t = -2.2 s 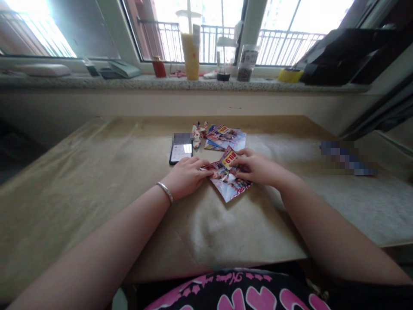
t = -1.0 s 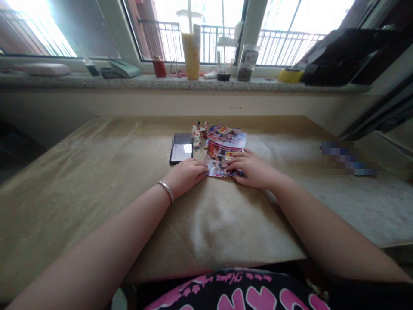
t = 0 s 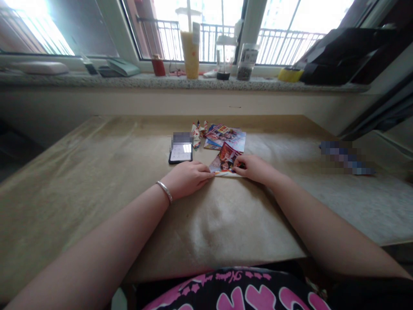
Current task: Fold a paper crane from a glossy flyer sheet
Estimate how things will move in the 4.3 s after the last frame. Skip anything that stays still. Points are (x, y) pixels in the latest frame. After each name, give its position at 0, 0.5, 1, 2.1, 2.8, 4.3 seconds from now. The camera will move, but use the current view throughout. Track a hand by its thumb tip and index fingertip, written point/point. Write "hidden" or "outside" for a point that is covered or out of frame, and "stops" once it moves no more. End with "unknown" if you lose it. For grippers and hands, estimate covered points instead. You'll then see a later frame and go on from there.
right hand: (233, 169)/(235, 171) (237, 167)/(238, 169) (224, 173)/(226, 174) (226, 173)/(229, 172) (226, 172)/(230, 172) (219, 175)/(218, 174)

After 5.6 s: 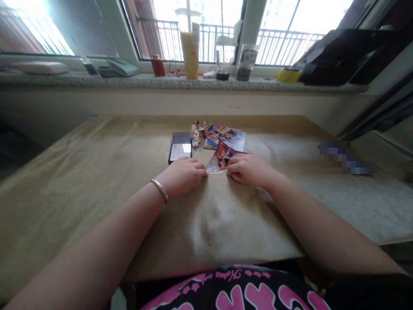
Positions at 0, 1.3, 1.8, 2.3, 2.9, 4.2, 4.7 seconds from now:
folded glossy flyer sheet: (225, 159) (228, 161) (228, 161) (229, 161) (225, 160) (215, 164) (217, 167)
left hand: (198, 177)/(207, 177) (195, 176)/(203, 178) (194, 176)/(203, 178) (198, 176)/(202, 178) (206, 179)/(207, 179) (203, 182)/(215, 173) (205, 180)/(216, 175)
right hand: (232, 173)/(229, 177) (250, 173)/(245, 177) (253, 173)/(250, 176) (255, 171)/(251, 175) (237, 170)/(235, 166) (232, 158)/(226, 152) (235, 176)/(227, 170)

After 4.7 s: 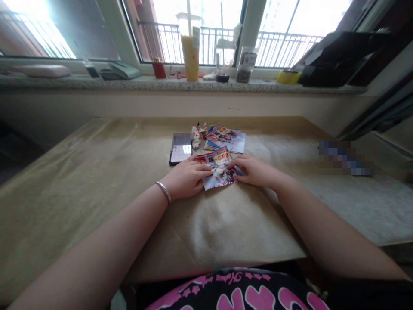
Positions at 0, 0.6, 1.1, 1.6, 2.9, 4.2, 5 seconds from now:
left hand: (206, 181)/(217, 176) (209, 189)/(215, 177) (209, 193)/(214, 176) (204, 171)/(202, 170) (193, 166)/(199, 161) (212, 194)/(209, 183) (206, 174)/(200, 176)
right hand: (235, 177)/(228, 171) (238, 182)/(224, 178) (233, 176)/(227, 179) (234, 167)/(230, 169) (239, 170)/(236, 172) (231, 179)/(229, 182) (232, 176)/(229, 177)

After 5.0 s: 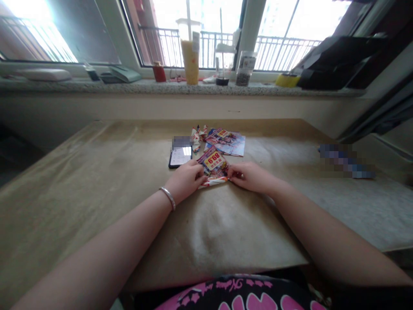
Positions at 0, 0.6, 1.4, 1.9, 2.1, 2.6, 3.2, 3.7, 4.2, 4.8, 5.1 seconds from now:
left hand: (206, 177)/(200, 180) (205, 175)/(201, 177) (207, 178)/(203, 182) (207, 179)/(205, 182) (209, 181)/(207, 183) (210, 185)/(212, 181) (212, 193)/(216, 183) (212, 196)/(216, 182) (213, 197)/(216, 183) (214, 197)/(220, 183) (213, 195)/(221, 183)
right hand: (232, 179)/(229, 180) (227, 180)/(220, 180) (225, 180)/(218, 179) (225, 180)/(219, 178) (225, 180)/(219, 178) (227, 179)/(221, 180) (226, 182)/(218, 183) (233, 182)/(225, 183) (241, 179)/(234, 183) (247, 175)/(244, 180) (233, 180)/(224, 182)

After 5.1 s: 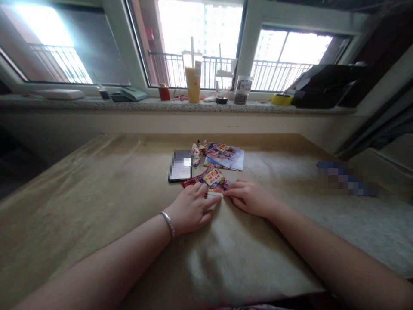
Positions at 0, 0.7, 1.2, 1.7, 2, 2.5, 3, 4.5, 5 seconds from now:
folded glossy flyer sheet: (212, 183) (213, 182) (212, 183) (211, 184) (210, 184) (209, 185) (218, 184) (220, 192) (223, 187)
left hand: (213, 212)/(221, 199) (205, 205)/(215, 201) (198, 204)/(208, 205) (192, 206)/(201, 210) (188, 206)/(200, 210) (187, 203)/(194, 207) (206, 214)/(216, 201) (205, 205)/(213, 193) (208, 214)/(217, 203)
right hand: (233, 196)/(224, 198) (229, 199)/(226, 202) (229, 199)/(225, 202) (230, 199)/(225, 202) (230, 199)/(226, 202) (230, 199)/(226, 202) (236, 191)/(227, 188) (232, 197)/(229, 197) (231, 205)/(227, 203)

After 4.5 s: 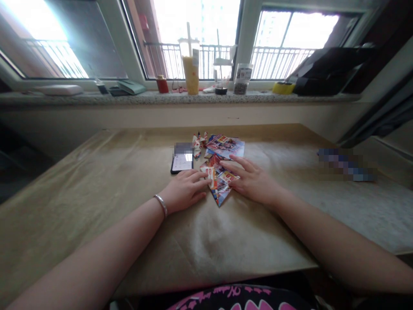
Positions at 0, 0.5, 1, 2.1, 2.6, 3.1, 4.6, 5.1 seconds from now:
folded glossy flyer sheet: (220, 181) (223, 176) (225, 176) (231, 178) (233, 180) stops
left hand: (206, 193)/(214, 182) (209, 201)/(218, 191) (208, 199)/(216, 187) (212, 208)/(221, 186) (212, 207)/(222, 187) (214, 211)/(224, 192) (213, 206)/(223, 189) (215, 204)/(221, 191)
right hand: (231, 185)/(229, 185) (231, 192)/(227, 191) (232, 188)/(232, 189) (232, 180)/(234, 182) (235, 182)/(237, 182) (237, 181)/(241, 182) (225, 182)/(230, 185) (225, 183)/(229, 185)

